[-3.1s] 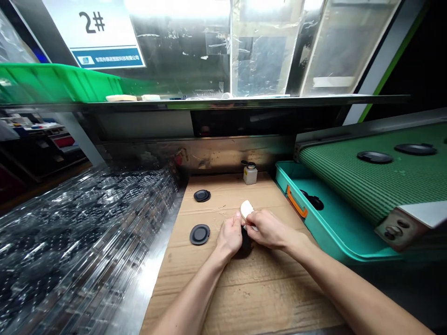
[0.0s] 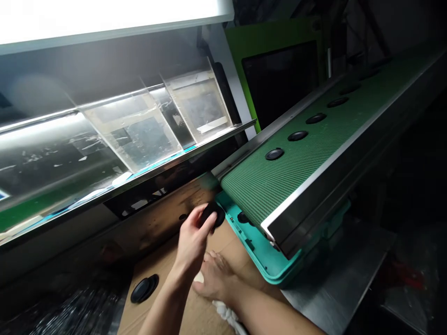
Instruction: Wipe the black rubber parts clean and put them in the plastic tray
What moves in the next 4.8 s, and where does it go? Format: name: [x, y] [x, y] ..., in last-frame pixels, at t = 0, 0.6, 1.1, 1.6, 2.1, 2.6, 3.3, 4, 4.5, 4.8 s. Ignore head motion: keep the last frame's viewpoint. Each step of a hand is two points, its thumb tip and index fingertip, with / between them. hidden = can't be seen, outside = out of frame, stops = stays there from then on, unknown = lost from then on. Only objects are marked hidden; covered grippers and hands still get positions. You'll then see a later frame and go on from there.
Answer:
black round rubber part: [213, 215] [171, 302] [176, 293] [178, 292] [178, 296] [177, 300] [173, 306] [175, 299] [172, 301] [167, 305]
cream half-round sponge: [199, 277] [170, 301] [172, 290] [177, 274] [176, 281] [201, 267] [169, 301] [181, 291] [204, 265] [203, 265]
left hand: [216, 218]/[213, 209] [164, 294]/[175, 284] [170, 287]/[183, 275] [174, 289]/[180, 273] [173, 290]/[181, 281] [165, 295]/[178, 286] [165, 297]/[171, 288] [166, 293]/[175, 286] [184, 306]/[154, 283] [177, 315]/[154, 286]
right hand: [194, 286]/[195, 269] [170, 312]/[170, 290] [172, 308]/[172, 289] [169, 307]/[177, 287] [178, 305]/[178, 291] [202, 269]/[205, 255] [178, 300]/[175, 287] [187, 292]/[185, 280] [205, 264]/[207, 256] [205, 265]/[206, 256]

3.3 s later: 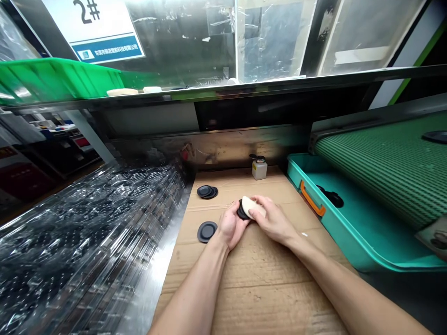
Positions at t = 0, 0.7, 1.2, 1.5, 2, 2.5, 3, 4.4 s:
black round rubber part: [243, 211] [248, 208] [255, 208] [252, 208] [242, 209] [245, 214] [247, 206] [244, 212]
cream half-round sponge: [249, 207] [261, 205] [275, 200] [273, 200] [258, 203] [250, 209] [245, 214] [250, 206]
left hand: [241, 202]/[247, 199] [244, 200]/[251, 199] [267, 217]/[246, 186] [265, 219]/[244, 188] [235, 197]/[247, 199] [241, 202]/[255, 202] [241, 201]/[252, 198] [241, 202]/[252, 200]
right hand: [254, 210]/[250, 200] [258, 210]/[256, 201] [272, 201]/[271, 196] [271, 201]/[271, 195] [261, 201]/[259, 194] [254, 205]/[253, 195] [248, 210]/[250, 197] [251, 207]/[251, 195]

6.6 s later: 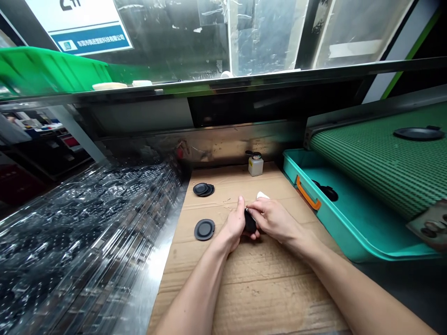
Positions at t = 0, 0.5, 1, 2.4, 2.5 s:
black round rubber part: [249, 221] [250, 224] [252, 225] [197, 187] [197, 188]
cream half-round sponge: [263, 197] [263, 197] [263, 197] [281, 197] [282, 196]
left hand: [242, 197]/[261, 216] [246, 198]/[262, 224] [250, 199]/[260, 229] [200, 183]/[195, 182] [202, 184]/[198, 184]
right hand: [252, 209]/[247, 217] [255, 212]/[255, 220] [257, 213]/[257, 222] [265, 204]/[266, 201] [265, 204]/[266, 201]

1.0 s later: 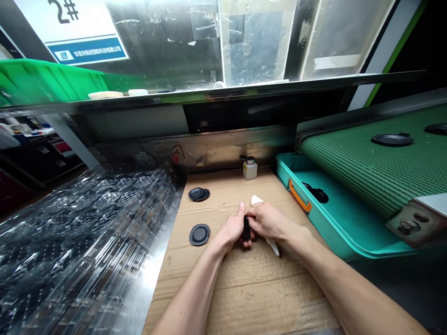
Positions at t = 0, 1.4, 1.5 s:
black round rubber part: [246, 229] [192, 192] [192, 193]
cream half-round sponge: [256, 201] [272, 200] [274, 199]
left hand: [243, 203]/[254, 232] [195, 188]/[191, 187] [197, 189]/[193, 189]
right hand: [251, 217]/[251, 226] [259, 207]/[259, 205] [259, 207]/[260, 205]

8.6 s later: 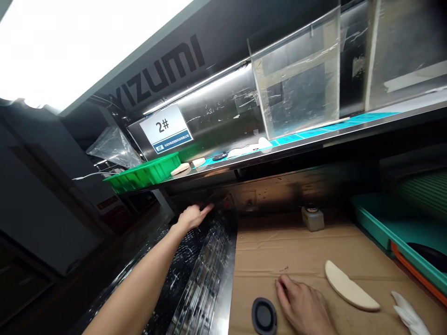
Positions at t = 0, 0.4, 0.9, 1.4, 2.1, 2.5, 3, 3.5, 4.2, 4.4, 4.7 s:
black round rubber part: hidden outside outside outside [299, 283] [297, 289] [300, 289] [300, 291] [301, 292] [294, 289] [296, 285]
cream half-round sponge: [349, 288] [349, 288] [328, 269] [327, 265] [326, 260] [298, 268] [305, 267] [304, 273] [307, 271] [301, 276] [314, 274]
left hand: [211, 207]/[204, 207] [222, 228]/[218, 220] [412, 309]/[390, 296] outside [296, 273]/[296, 267] [285, 269]/[301, 269] [288, 270]/[303, 271] [287, 271]/[306, 275] [284, 274]/[306, 277] [285, 273]/[305, 274] [284, 268]/[298, 270]
right hand: [282, 283]/[282, 290] [283, 283]/[285, 288] [337, 286]/[334, 267] unknown

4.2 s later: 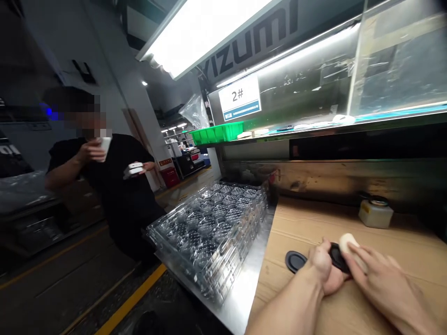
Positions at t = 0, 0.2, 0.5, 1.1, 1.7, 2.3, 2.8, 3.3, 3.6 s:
black round rubber part: [340, 258] [332, 254] [336, 251] [344, 254] [346, 257] [335, 251] [335, 256] [337, 249] [334, 251]
cream half-round sponge: [351, 248] [341, 251] [358, 252] [355, 246] [357, 257] [341, 247] [339, 249] [356, 260] [341, 245]
left hand: [325, 240]/[351, 246] [325, 239]/[351, 245] [326, 235]/[344, 240] [342, 237]/[359, 241] [343, 238]/[359, 244] [337, 236]/[355, 240] [338, 236]/[354, 240] [332, 233]/[346, 236] [337, 236]/[354, 239]
right hand: [346, 269]/[342, 252] [347, 264]/[345, 249] [353, 256]/[364, 240] [355, 251]/[354, 238] [357, 255]/[347, 246] [348, 248]/[350, 238] [345, 250]/[353, 238] [358, 252]/[353, 246] [348, 247]/[346, 240]

